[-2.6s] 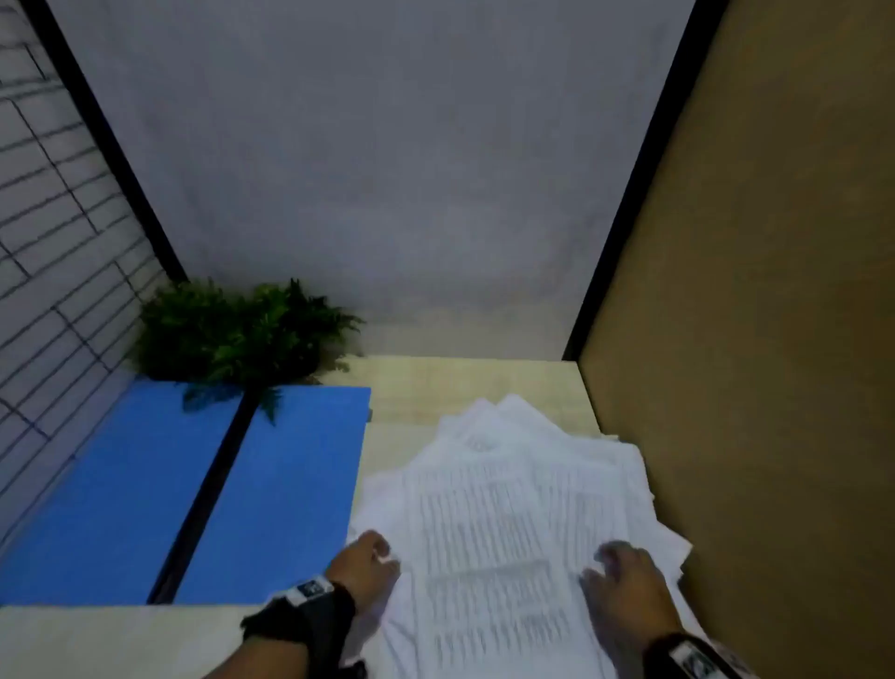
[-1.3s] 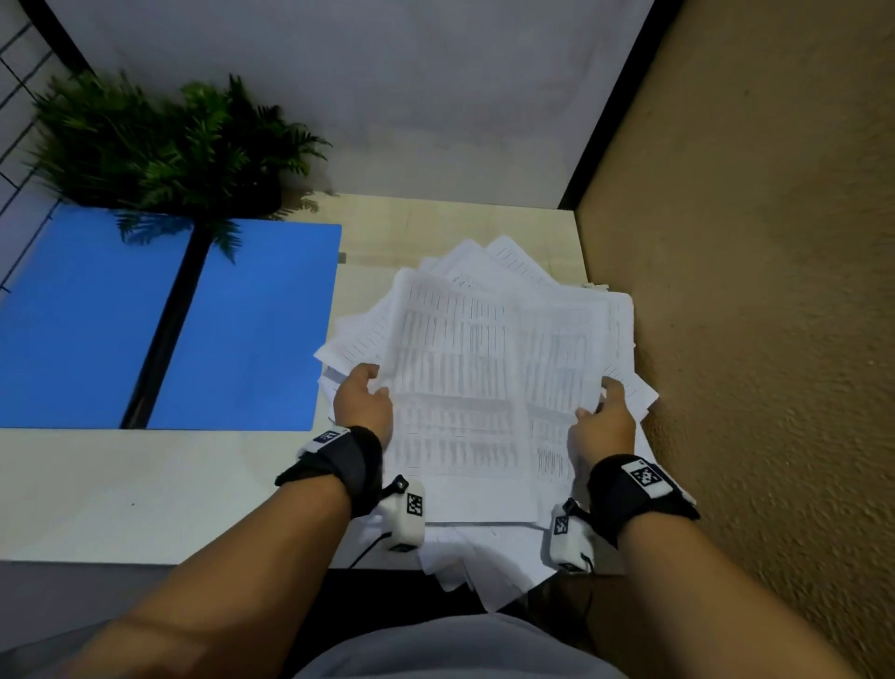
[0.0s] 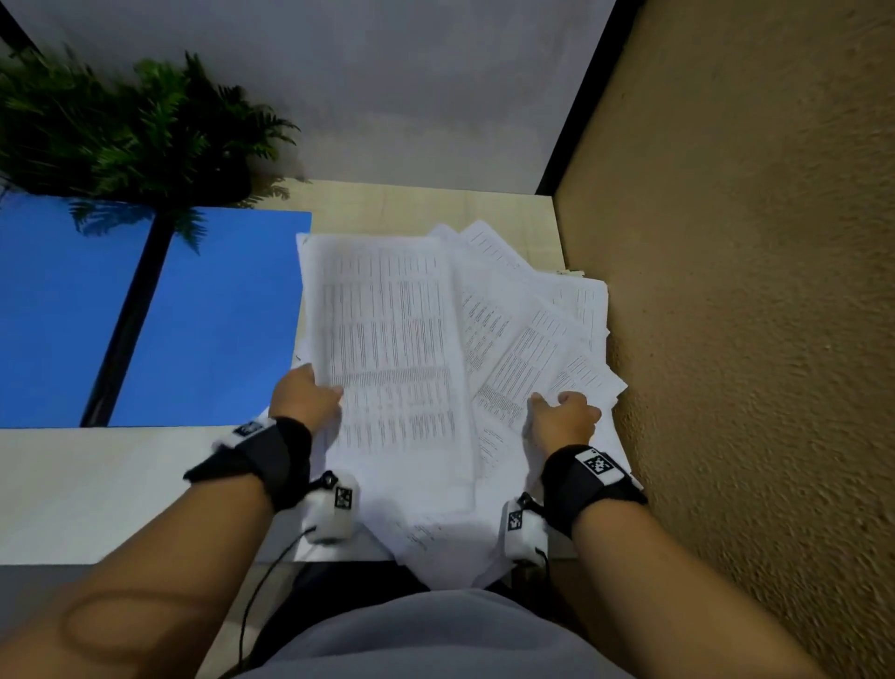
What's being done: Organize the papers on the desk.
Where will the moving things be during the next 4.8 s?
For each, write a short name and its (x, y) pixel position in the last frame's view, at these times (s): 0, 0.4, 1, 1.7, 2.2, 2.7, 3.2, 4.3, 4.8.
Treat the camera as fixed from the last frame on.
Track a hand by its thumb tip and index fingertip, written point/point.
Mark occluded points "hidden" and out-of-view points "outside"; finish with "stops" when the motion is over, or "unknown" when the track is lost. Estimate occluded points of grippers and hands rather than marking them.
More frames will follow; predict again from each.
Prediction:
stack of printed white papers: (389, 371) (402, 382) (435, 368) (413, 361) (402, 391) (422, 379) (431, 395) (420, 401) (374, 410)
left hand: (335, 391)/(326, 389) (352, 387)/(341, 385) (394, 348)/(388, 347) (368, 370)/(365, 344) (364, 385)/(363, 354) (375, 373)/(368, 370) (372, 391)/(378, 361) (388, 402)/(355, 374) (325, 417)/(322, 406)
right hand: (538, 392)/(561, 397) (502, 398)/(511, 385) (484, 461)/(499, 399) (595, 389)/(584, 396) (658, 303)/(657, 307) (530, 399)/(555, 393) (518, 402)/(503, 405) (459, 377)/(463, 371) (479, 420)/(502, 389)

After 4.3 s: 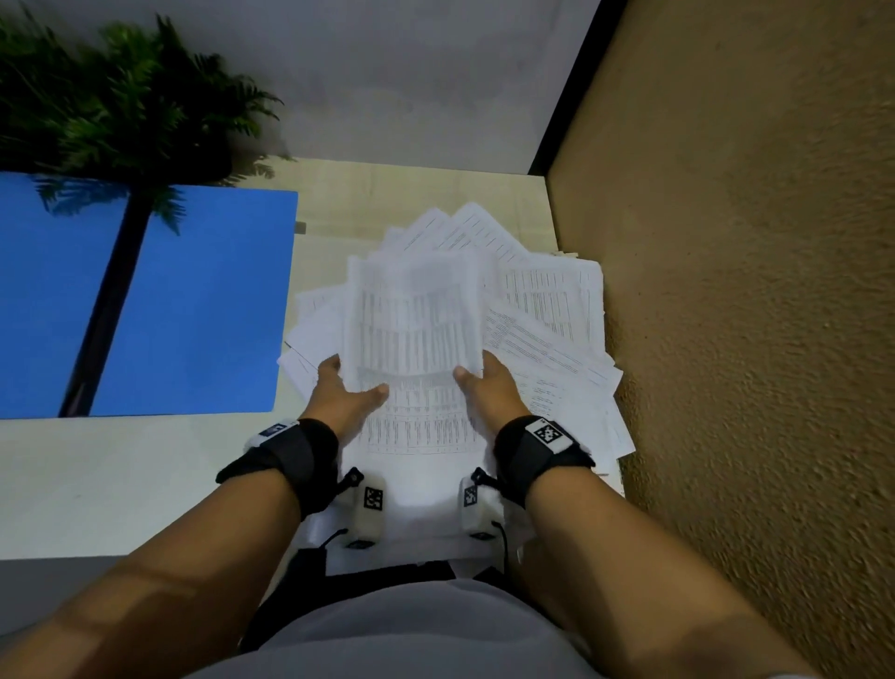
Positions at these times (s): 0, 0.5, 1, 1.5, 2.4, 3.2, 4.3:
stack of printed white papers: (414, 385) (366, 396) (369, 376) (407, 378) (384, 383) (421, 388) (446, 371)
left hand: (381, 387)/(347, 359) (317, 403)/(314, 392) (311, 373)/(312, 373) (373, 371)/(327, 336) (332, 378)/(327, 365) (338, 344)/(344, 372) (337, 375)/(335, 374)
right hand: (453, 360)/(457, 354) (474, 403)/(496, 372) (525, 346)/(530, 351) (452, 333)/(478, 345) (532, 385)/(534, 378) (481, 405)/(491, 387) (555, 363)/(528, 375)

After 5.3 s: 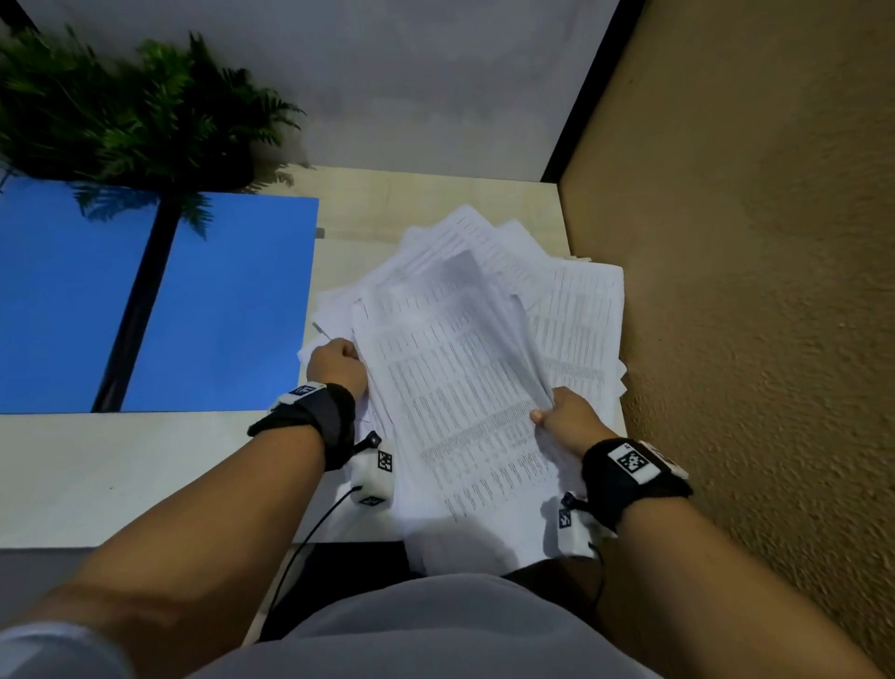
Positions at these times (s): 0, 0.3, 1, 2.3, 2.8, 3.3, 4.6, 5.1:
stack of printed white papers: (454, 399) (450, 380) (410, 292) (369, 342) (401, 411) (421, 409) (385, 400) (389, 409)
fanned bunch of loose printed sheets: (573, 329) (573, 329) (573, 329) (536, 354) (540, 334) (540, 334) (534, 349) (554, 331)
left hand: (346, 365)/(358, 365) (383, 330)/(398, 343) (350, 291)/(337, 297) (314, 341)/(310, 332) (346, 420)/(341, 436) (403, 431)/(388, 410) (326, 416)/(320, 398) (341, 417)/(333, 394)
right hand: (536, 411)/(534, 413) (527, 397)/(524, 369) (592, 407)/(601, 403) (564, 403)/(570, 399) unknown

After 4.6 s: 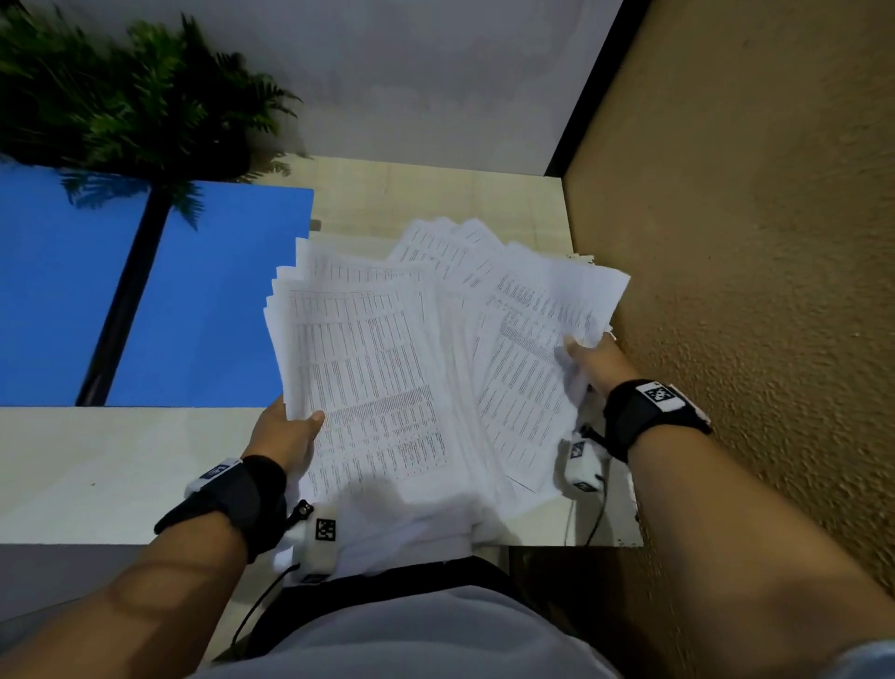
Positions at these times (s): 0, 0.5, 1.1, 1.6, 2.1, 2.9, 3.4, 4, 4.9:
stack of printed white papers: (378, 399) (381, 408) (375, 424) (387, 432) (404, 406) (315, 361) (365, 360) (417, 362) (407, 387)
fanned bunch of loose printed sheets: (531, 350) (552, 332) (552, 223) (543, 333) (543, 333) (504, 337) (554, 329) (550, 362) (682, 171)
left hand: (316, 415)/(311, 395) (331, 416)/(324, 392) (339, 399)/(337, 384) (334, 426)/(328, 407) (356, 395)/(327, 400) (265, 390)/(256, 382) (316, 379)/(312, 374) (367, 365)/(353, 362) (356, 401)/(347, 382)
right hand: (559, 326)/(576, 338) (604, 338)/(599, 325) (661, 205)/(674, 150) (469, 292)/(470, 299) (479, 402)/(483, 363) (502, 359)/(548, 371) (590, 356)/(589, 338) (563, 390)/(569, 383) (840, 181)/(847, 167)

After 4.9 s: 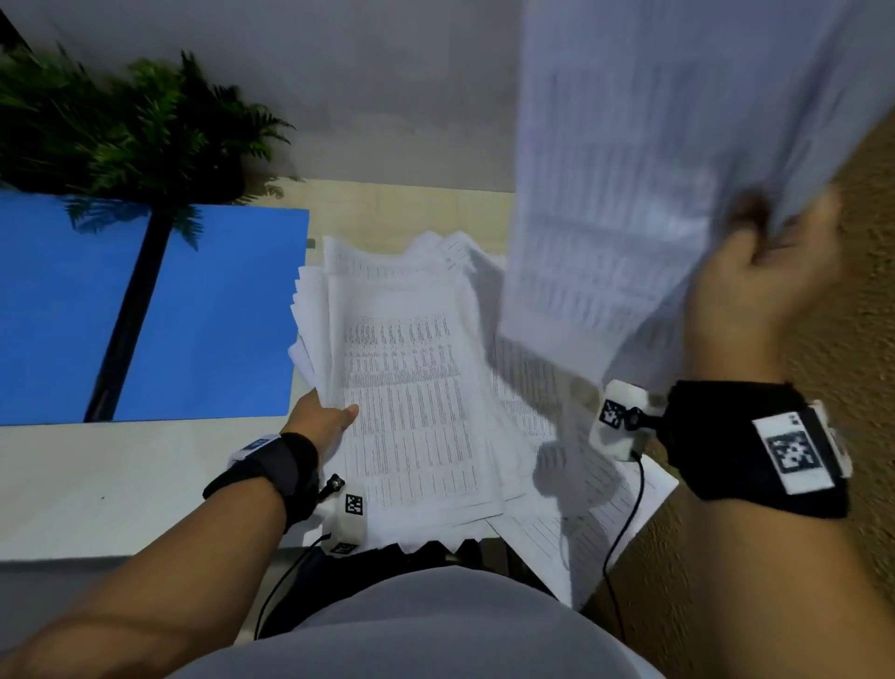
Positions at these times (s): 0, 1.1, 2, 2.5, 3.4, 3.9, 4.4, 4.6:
stack of printed white papers: (406, 392) (400, 418) (401, 427) (411, 411) (414, 414) (416, 416) (415, 418) (396, 458)
fanned bunch of loose printed sheets: (643, 182) (535, 347) (543, 332) (543, 332) (566, 315) (691, 236) (656, 202) (510, 327)
left hand: (357, 406)/(347, 390) (343, 421)/(333, 404) (337, 360)/(330, 388) (355, 421)/(339, 399) (341, 428)/(341, 403) (343, 431)/(347, 399) (349, 419)/(320, 355) (350, 352)/(351, 353)
right hand: (769, 187)/(772, 175) (539, 403)/(551, 404) (496, 358)/(487, 350) (465, 394)/(479, 373) (630, 335)/(630, 339) (809, 245)/(783, 248) (785, 215)/(797, 212) (575, 347)/(579, 335)

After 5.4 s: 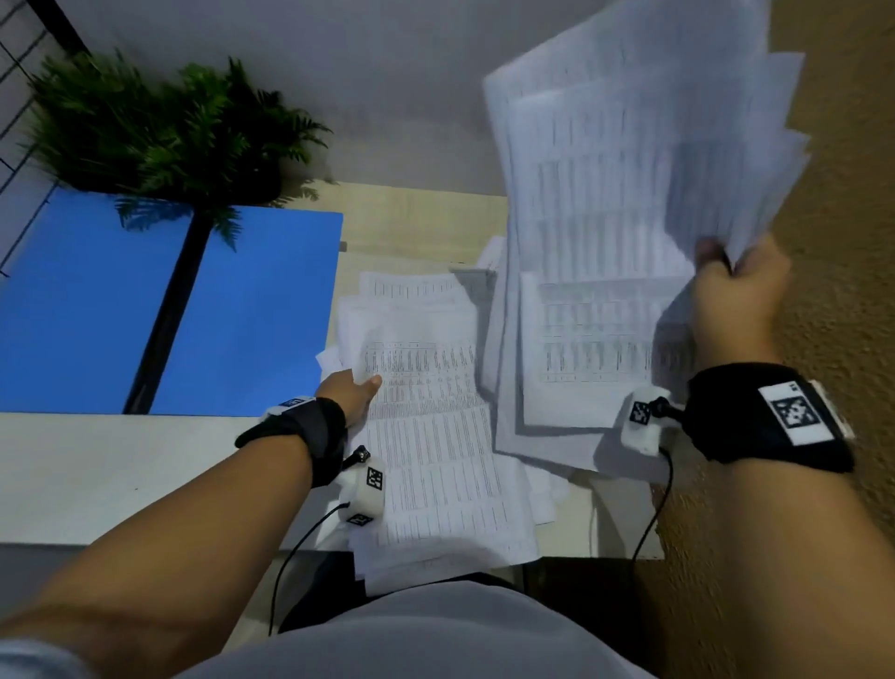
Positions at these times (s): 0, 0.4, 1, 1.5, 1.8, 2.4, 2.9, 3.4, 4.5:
stack of printed white papers: (431, 427) (439, 409) (427, 415) (427, 416) (427, 415) (426, 417) (420, 434) (429, 462) (419, 452)
fanned bunch of loose printed sheets: (622, 245) (575, 308) (575, 308) (570, 304) (571, 304) (631, 219) (573, 221) (468, 338) (491, 360)
left hand: (380, 373)/(368, 395) (370, 346)/(368, 383) (376, 423)/(368, 402) (370, 421)/(364, 396) (367, 422)/(364, 396) (371, 425)/(365, 404) (389, 389)/(342, 359) (404, 433)/(398, 423) (371, 402)/(368, 405)
right hand: (698, 242)/(701, 222) (505, 356)/(513, 339) (579, 365)/(643, 358) (562, 357)/(604, 376) (563, 357)/(588, 374) (678, 289)/(673, 293) (624, 300)/(631, 284) (525, 388)/(533, 339) (564, 359)/(567, 327)

